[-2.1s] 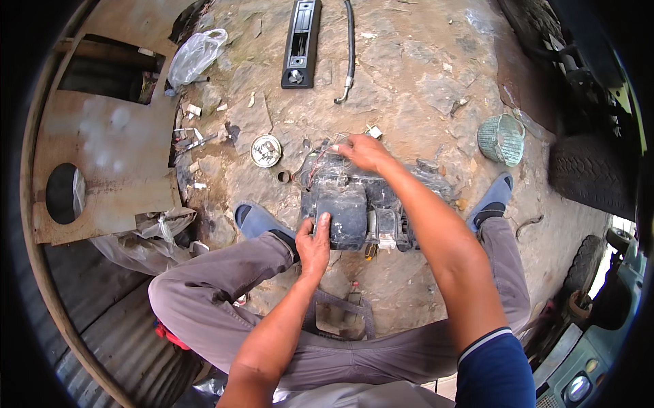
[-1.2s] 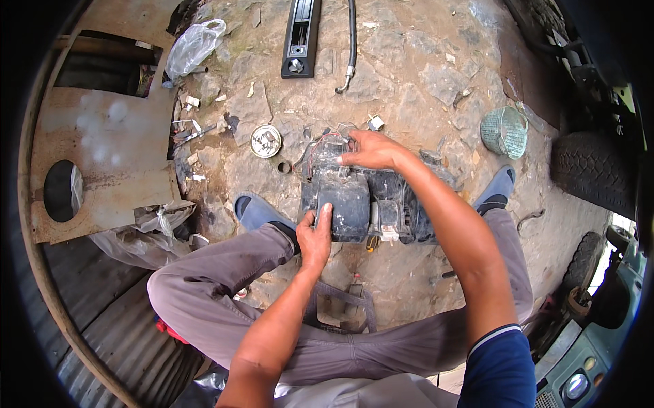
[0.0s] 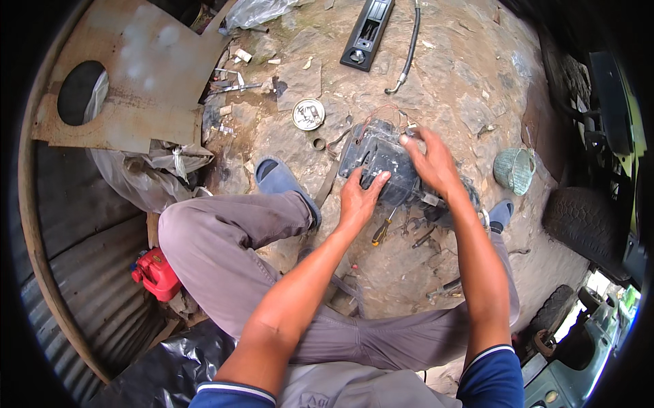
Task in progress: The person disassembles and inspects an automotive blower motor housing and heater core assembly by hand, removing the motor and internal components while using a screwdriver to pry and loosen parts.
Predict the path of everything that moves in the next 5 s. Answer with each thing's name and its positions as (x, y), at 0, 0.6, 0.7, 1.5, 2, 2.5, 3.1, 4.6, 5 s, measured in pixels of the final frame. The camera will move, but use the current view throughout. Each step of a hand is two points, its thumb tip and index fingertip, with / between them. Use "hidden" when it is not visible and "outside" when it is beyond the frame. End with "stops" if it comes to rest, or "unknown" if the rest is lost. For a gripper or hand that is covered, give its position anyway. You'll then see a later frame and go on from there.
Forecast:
black blower motor and heater housing assembly: (404, 176) (407, 174) (407, 173) (409, 169) (407, 169) (410, 167) (409, 168) (419, 149) (421, 146)
left hand: (388, 173)/(373, 172) (335, 160)/(338, 168) (345, 160)/(348, 166) (344, 151)/(343, 169) (365, 148)/(348, 152) (364, 147)/(346, 153) (363, 143)/(347, 151) (361, 117)/(354, 131) (365, 111)/(362, 126)
right hand: (402, 144)/(412, 128) (385, 194)/(401, 135) (384, 192)/(405, 138) (390, 168)/(416, 135) (386, 173)/(407, 138) (383, 167)/(405, 136) (381, 169)/(405, 136) (425, 148)/(431, 136) (427, 135)/(432, 128)

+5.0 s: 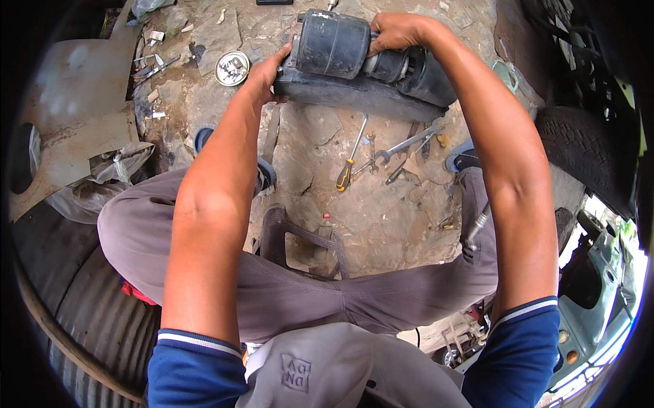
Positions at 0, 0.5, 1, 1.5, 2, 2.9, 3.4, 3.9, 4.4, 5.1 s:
black blower motor and heater housing assembly: (366, 67) (365, 66) (360, 63) (367, 60) (370, 61) (376, 62) (373, 59) (382, 62) (382, 66) (369, 56)
left hand: (289, 45)/(293, 62) (291, 45)/(291, 64) (288, 39)/(288, 60) (292, 37)/(289, 58) (288, 44)/(292, 63) (293, 41)/(294, 59) (258, 48)/(264, 64) (357, 63)/(348, 59) (355, 65)/(347, 63) (324, 84)/(314, 81)
right hand: (367, 52)/(373, 44) (371, 51)/(386, 48) (392, 17)/(405, 8) (353, 152)/(357, 154) (359, 64)/(368, 69) (430, 28)/(441, 27) (424, 37)/(434, 35) (422, 40)/(432, 37) (423, 47)/(436, 41) (423, 24)/(435, 20)

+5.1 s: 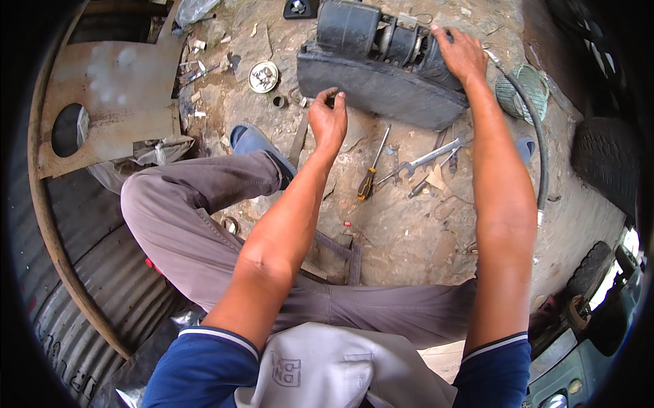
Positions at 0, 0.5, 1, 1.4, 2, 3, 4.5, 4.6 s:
yellow and black screwdriver: (374, 165) (374, 165) (374, 165) (376, 166) (394, 158) (452, 26) (430, 22) (431, 23)
left hand: (341, 92)/(334, 89) (341, 48)/(287, 46) (333, 55)/(289, 60) (337, 59)/(294, 61) (336, 62)/(296, 65) (328, 61)/(289, 63) (323, 72)/(289, 75) (323, 73)/(289, 76)
right hand: (433, 29)/(451, 26) (438, 21)/(452, 21) (434, 67)/(445, 66) (361, 187)/(376, 189) (396, 173)/(407, 171) (445, 13)/(452, 24) (434, 5)/(430, 14) (434, 6)/(430, 14)

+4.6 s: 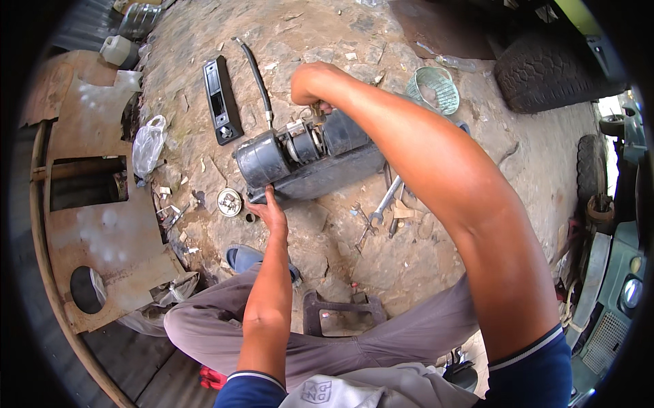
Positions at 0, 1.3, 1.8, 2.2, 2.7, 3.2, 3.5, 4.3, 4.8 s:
black blower motor and heater housing assembly: (311, 157) (317, 177) (316, 178) (329, 194) (321, 190) (317, 187) stops
yellow and black screwdriver: (317, 111) (328, 181) (327, 192) hidden hidden hidden hidden hidden hidden
left hand: (269, 184)/(246, 196) (277, 201)/(256, 208) (276, 201)/(256, 209) (276, 205)/(241, 212) (302, 183)/(270, 155) (300, 180)/(269, 150) (301, 180)/(269, 150) (298, 176)/(269, 148) (297, 175)/(268, 148)
right hand: (312, 94)/(314, 101) (327, 148)/(329, 142) (331, 152)/(335, 156) (341, 153)/(341, 157) (330, 168)/(329, 158) (334, 170)/(347, 163) (336, 167)/(345, 160) (348, 180)/(351, 168) (341, 175)/(350, 163)

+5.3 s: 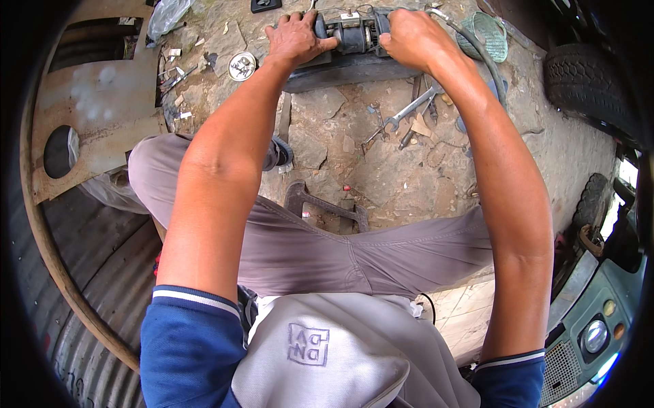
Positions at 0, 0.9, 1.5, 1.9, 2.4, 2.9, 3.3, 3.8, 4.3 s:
right hand: (385, 36)/(399, 34) (384, 42)/(382, 42) (382, 32)/(383, 32) (384, 33)/(384, 35) (377, 34)/(391, 28) (378, 24)/(384, 28) (384, 29)/(394, 32) (400, 29)/(403, 34) (372, 27)/(378, 27)

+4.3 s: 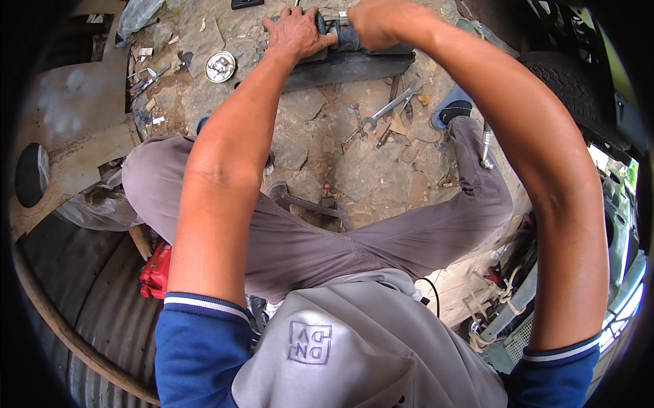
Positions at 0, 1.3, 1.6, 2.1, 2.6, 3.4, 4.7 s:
yellow and black screwdriver: hidden hidden (395, 18) (390, 24) (397, 24) (393, 24) (405, 29)
right hand: (372, 38)/(375, 37) (377, 27)/(380, 26) (375, 13)/(393, 25) (381, 29)/(397, 23) (384, 27)/(389, 5) (381, 28)/(397, 18) (395, 32)/(405, 21)

